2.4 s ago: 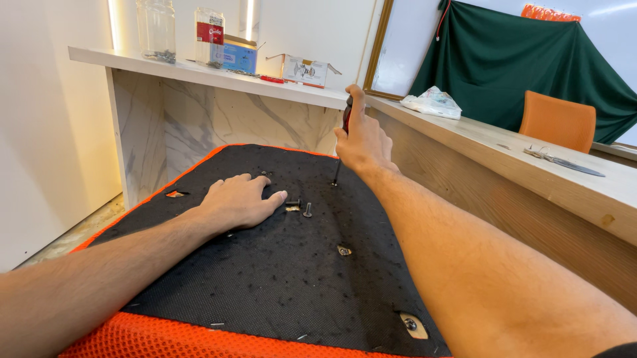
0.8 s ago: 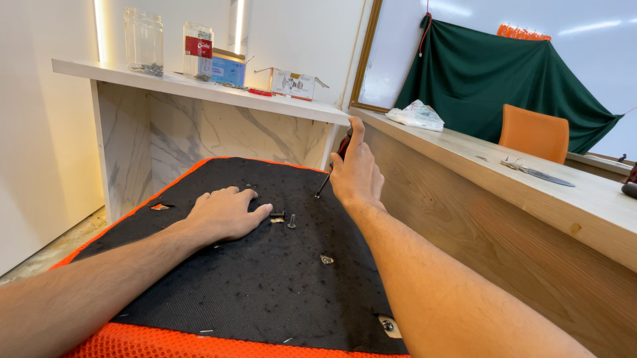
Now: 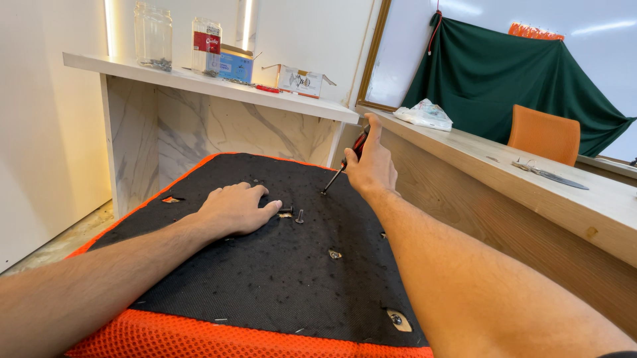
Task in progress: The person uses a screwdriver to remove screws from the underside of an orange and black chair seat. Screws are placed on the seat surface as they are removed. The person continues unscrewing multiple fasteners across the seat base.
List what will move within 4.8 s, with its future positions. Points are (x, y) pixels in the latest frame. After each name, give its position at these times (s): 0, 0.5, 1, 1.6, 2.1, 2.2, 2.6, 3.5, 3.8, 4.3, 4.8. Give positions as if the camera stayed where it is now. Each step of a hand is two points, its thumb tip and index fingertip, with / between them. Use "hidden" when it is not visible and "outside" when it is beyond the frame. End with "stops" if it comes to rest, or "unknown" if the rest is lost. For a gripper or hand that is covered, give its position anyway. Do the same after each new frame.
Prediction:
red and black screwdriver: (351, 154) (345, 150) (334, 139) (336, 140) (337, 145) (338, 145) (336, 143) (344, 145) (343, 151) (346, 150) (346, 156)
right hand: (350, 152)/(371, 116) (345, 147)/(363, 110) (328, 145)/(341, 104) (331, 148)/(342, 106) (331, 151)/(345, 108) (332, 149)/(349, 106) (329, 147)/(346, 106) (341, 149)/(357, 109) (340, 149)/(358, 109) (345, 145)/(363, 115) (341, 128)/(358, 150)

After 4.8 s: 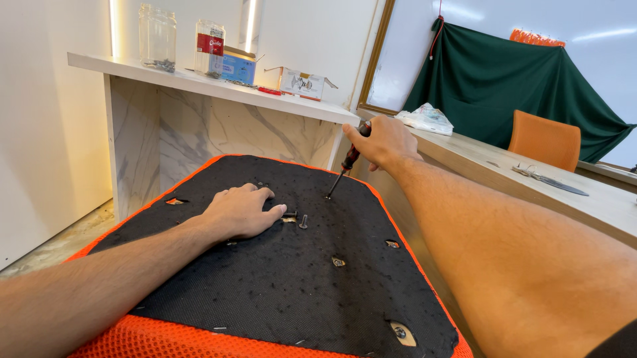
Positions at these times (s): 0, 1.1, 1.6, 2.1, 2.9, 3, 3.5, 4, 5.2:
red and black screwdriver: (350, 157) (372, 184) (370, 185) (369, 188) (365, 188) (365, 188) (363, 190) (363, 189) (369, 190)
dark metal screw: (304, 222) (309, 223) (273, 211) (205, 165) (175, 183) (176, 185) (185, 198) (182, 194) (185, 188)
left hand: (280, 209)/(267, 194) (304, 228)/(305, 220) (269, 211)/(269, 207) (193, 165)/(203, 166) (169, 187)/(170, 181) (172, 187)/(174, 182) (179, 200)/(185, 193) (184, 201)/(192, 195) (188, 195)/(189, 187)
right hand: (346, 129)/(363, 151) (387, 185)/(372, 194) (387, 185)/(371, 193) (386, 184)/(372, 192) (382, 184)/(369, 193) (382, 184)/(370, 193) (381, 183)/(372, 191) (381, 184)/(372, 191) (390, 180)/(384, 193)

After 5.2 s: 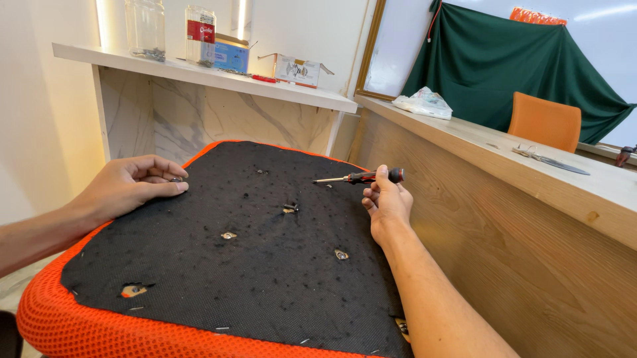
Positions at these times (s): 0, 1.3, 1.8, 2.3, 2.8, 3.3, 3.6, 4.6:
red and black screwdriver: (362, 177) (268, 166) (268, 156) (247, 147) (259, 146) (249, 136) (252, 136) (200, 120)
dark metal screw: (176, 180) (183, 178) (203, 190) (200, 195) (202, 197) (202, 194) (201, 195) (200, 205)
left hand: (179, 186)/(180, 178) (177, 182)/(182, 176) (203, 197)/(202, 188) (201, 204)/(204, 195) (198, 205)/(206, 195) (204, 201)/(205, 197) (206, 202)/(205, 197) (207, 200)/(200, 205)
right hand: (383, 166)/(378, 179) (278, 148)/(287, 156) (268, 137)/(287, 141) (231, 144)/(258, 130) (247, 138)/(276, 128) (232, 128)/(278, 101) (245, 118)/(268, 107) (182, 122)/(199, 54)

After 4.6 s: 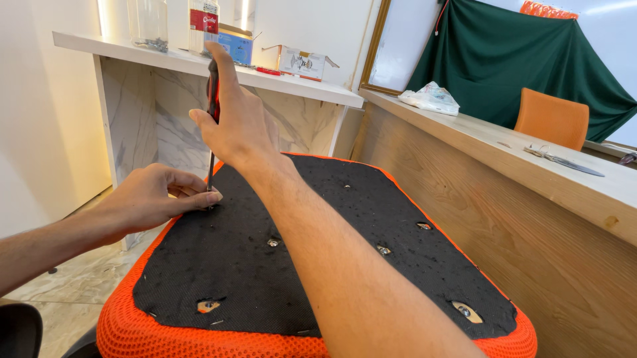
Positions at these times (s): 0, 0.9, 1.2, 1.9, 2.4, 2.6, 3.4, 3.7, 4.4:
red and black screwdriver: (213, 114) (213, 116) (197, 115) (188, 108) (206, 108) (199, 110) (186, 103) (168, 99) (207, 111)
orange and black chair seat: (307, 252) (301, 249) (305, 249) (283, 245) stops
dark metal screw: (210, 202) (202, 206) (206, 203) (193, 193) (196, 193) (193, 190) stops
left hand: (218, 198)/(209, 202) (198, 219)/(166, 246) (179, 265)/(153, 282) (136, 274)/(145, 258) (183, 214)/(171, 197) (203, 195)/(199, 190) (200, 193)/(196, 189) stops
right hand: (194, 115)/(214, 44) (193, 115)/(208, 46) (182, 118)/(179, 35) (193, 121)/(183, 35) (196, 108)/(211, 33) (182, 114)/(197, 41) (182, 115)/(179, 32) (165, 115)/(155, 33) (194, 112)/(215, 48)

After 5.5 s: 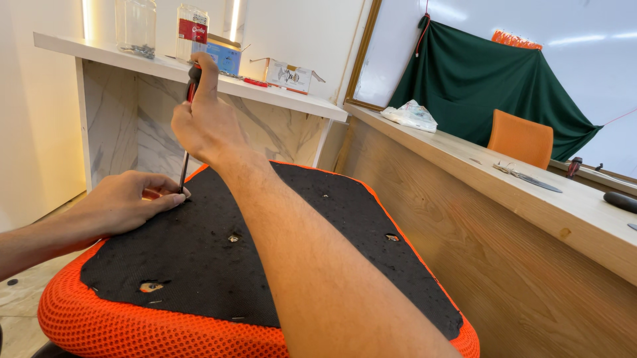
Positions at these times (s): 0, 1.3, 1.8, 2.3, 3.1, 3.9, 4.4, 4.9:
red and black screwdriver: (190, 109) (202, 120) (215, 135) (181, 115) (186, 117) (187, 118) (176, 116) (153, 110)
right hand: (179, 102)/(198, 46) (187, 118)/(207, 56) (211, 128)/(242, 83) (166, 121)/(186, 59) (162, 119)/(174, 44) (176, 125)/(193, 61) (167, 128)/(177, 56) (151, 125)/(145, 49)

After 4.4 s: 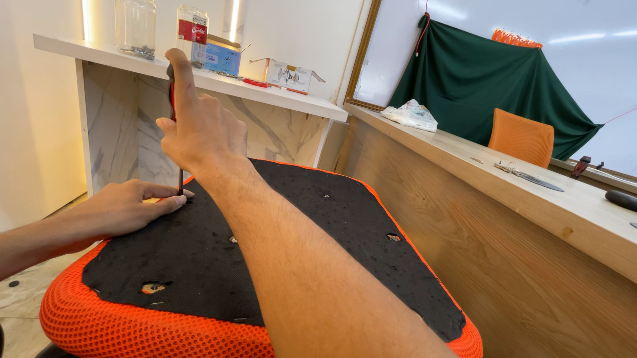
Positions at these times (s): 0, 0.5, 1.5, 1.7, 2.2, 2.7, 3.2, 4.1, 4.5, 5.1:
red and black screwdriver: (175, 115) (151, 110) (183, 121) (177, 117) (169, 105) (171, 103) (173, 100) (164, 102) (172, 108) (204, 116)
left hand: (184, 201)/(188, 199) (183, 202)/(185, 198) (185, 201)/(189, 199) (186, 200)/(189, 198) (185, 195)/(185, 188) (185, 193)/(186, 188) (181, 192)/(173, 184) (188, 193)/(185, 192) stops
right hand: (166, 128)/(176, 55) (150, 125)/(144, 48) (174, 128)/(190, 50) (165, 123)/(183, 53) (156, 113)/(168, 40) (165, 105)/(171, 29) (164, 103)/(172, 24) (159, 109)/(161, 32) (163, 111)/(173, 40) (197, 119)/(223, 52)

